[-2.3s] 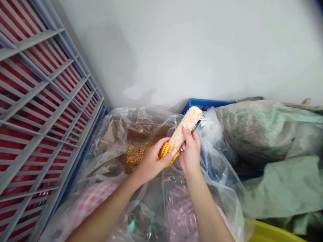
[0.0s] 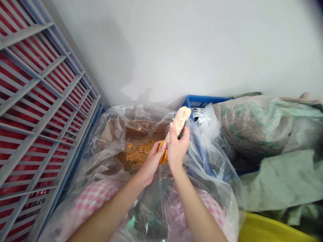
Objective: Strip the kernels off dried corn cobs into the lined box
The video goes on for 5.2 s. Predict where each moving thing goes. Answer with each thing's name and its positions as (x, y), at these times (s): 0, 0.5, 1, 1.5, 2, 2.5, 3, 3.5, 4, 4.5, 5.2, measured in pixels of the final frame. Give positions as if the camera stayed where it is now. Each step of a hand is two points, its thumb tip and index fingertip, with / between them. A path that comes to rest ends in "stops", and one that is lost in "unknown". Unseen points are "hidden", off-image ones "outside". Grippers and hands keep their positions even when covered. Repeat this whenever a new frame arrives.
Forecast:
partly shelled dried corn cob: (174, 134) (173, 133) (176, 137) (175, 138) (178, 134) (176, 132) (187, 132) (186, 133) (184, 132) (183, 132) (181, 132)
small green-handled screwdriver: (182, 132) (181, 131) (187, 131) (190, 128) (193, 125) (185, 130) (202, 125) (200, 125) (198, 125) (196, 126) (194, 125)
left hand: (167, 144)/(170, 143) (165, 142)/(170, 143) (167, 143)/(171, 151) (167, 143)/(167, 137) (160, 140)/(160, 133) (161, 146)/(167, 143) (141, 128)/(162, 123) (140, 129)/(163, 124) (141, 129)/(163, 125) (155, 138)/(156, 129) (155, 138)/(158, 125)
right hand: (173, 125)/(175, 129) (172, 124)/(175, 128) (175, 125)/(179, 130) (181, 123)/(179, 123) (181, 122)/(181, 122) (173, 125)/(176, 127) (191, 121)/(192, 120) (189, 121)/(190, 120) (187, 121)/(189, 119) (186, 121)/(187, 120) (183, 121)/(184, 121)

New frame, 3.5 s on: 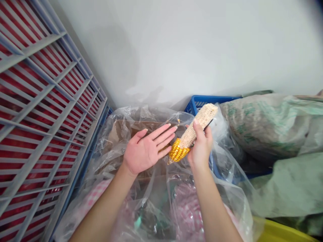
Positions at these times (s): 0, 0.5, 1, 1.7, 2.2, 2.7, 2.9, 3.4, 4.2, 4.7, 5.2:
partly shelled dried corn cob: (192, 133) (191, 133) (189, 133) (187, 133) (186, 133) (185, 133) (184, 133) (184, 133) (177, 131) (172, 126) (171, 127)
small green-handled screwdriver: (207, 126) (205, 125) (203, 126) (201, 125) (200, 126) (198, 126) (197, 126) (197, 126) (186, 136) (186, 129) (185, 130)
left hand: (147, 130)/(169, 125) (147, 130)/(170, 125) (161, 138)/(162, 129) (162, 138)/(164, 126) (162, 140)/(164, 129) (162, 142)/(163, 131) (162, 143)/(163, 131) (161, 142)/(163, 130) (176, 156)/(175, 144) (171, 151)/(172, 142) (170, 152)/(171, 141)
right hand: (196, 122)/(197, 120) (194, 122)/(196, 120) (192, 122)/(193, 121) (190, 122)/(191, 122) (188, 122)/(189, 122) (186, 122)/(188, 122) (186, 122)/(188, 122) (185, 122)/(187, 121) (188, 120)/(183, 126) (176, 128)/(174, 120) (173, 130)/(171, 121)

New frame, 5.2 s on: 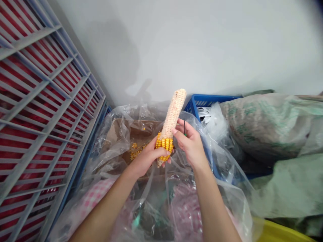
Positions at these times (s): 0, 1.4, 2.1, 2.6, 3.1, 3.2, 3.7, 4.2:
partly shelled dried corn cob: (170, 126) (157, 120) (160, 129) (162, 130) (158, 127) (161, 127) stops
small green-handled screwdriver: (185, 130) (179, 144) (173, 144) hidden hidden hidden hidden hidden
left hand: (169, 152)/(171, 141) (144, 124)/(158, 135) (154, 130)/(158, 140) (155, 130)/(158, 138) (154, 126)/(159, 135) (154, 126)/(158, 135) (155, 127)/(157, 136) (156, 131)/(156, 141)
right hand: (172, 130)/(171, 120) (168, 139)/(169, 149) (166, 140)/(165, 149) (167, 140)/(164, 148) (165, 138)/(163, 143) (167, 139)/(167, 147) (168, 142)/(171, 153) (167, 144)/(169, 153)

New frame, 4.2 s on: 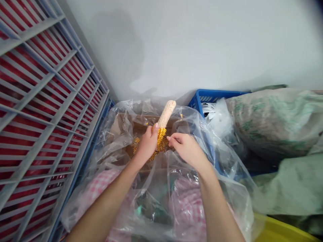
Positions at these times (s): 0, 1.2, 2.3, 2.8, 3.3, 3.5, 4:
partly shelled dried corn cob: (164, 123) (160, 119) (162, 117) (160, 118) (153, 130) (151, 133) (156, 123)
left hand: (158, 125)/(158, 135) (153, 123)/(155, 130) (155, 124)/(154, 124) (160, 123)/(159, 131) unknown
right hand: (169, 138)/(170, 147) (165, 136)/(166, 147) (165, 137)/(164, 147) (168, 139)/(167, 149) (160, 140)/(157, 148) (159, 142)/(154, 147) (165, 135)/(164, 143)

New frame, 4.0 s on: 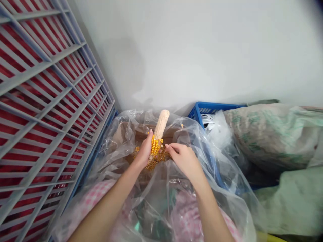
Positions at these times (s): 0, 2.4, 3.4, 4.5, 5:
small green-handled screwdriver: hidden (175, 133) (178, 150) hidden hidden
left hand: (153, 131)/(161, 140) (155, 133)/(169, 141) (150, 126)/(157, 136) (151, 134)/(158, 142) (152, 134)/(158, 142)
right hand: (168, 145)/(166, 152) (165, 133)/(169, 135) (167, 146)/(168, 156) (167, 148)/(168, 158) (164, 149)/(163, 158)

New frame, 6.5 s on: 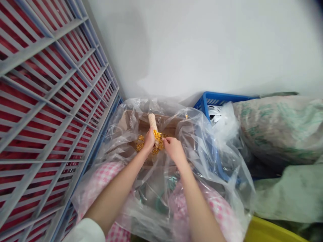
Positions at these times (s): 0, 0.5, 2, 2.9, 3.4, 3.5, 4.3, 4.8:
partly shelled dried corn cob: (154, 129) (160, 126) (163, 128) (162, 123) (155, 123) (154, 124) (164, 127) (161, 122)
left hand: (152, 127)/(157, 133) (158, 125)/(159, 132) (161, 128)/(161, 133) (165, 123)/(164, 126) (147, 119)/(158, 125) (147, 118)/(157, 124) (159, 125)/(163, 130) (158, 124)/(161, 128)

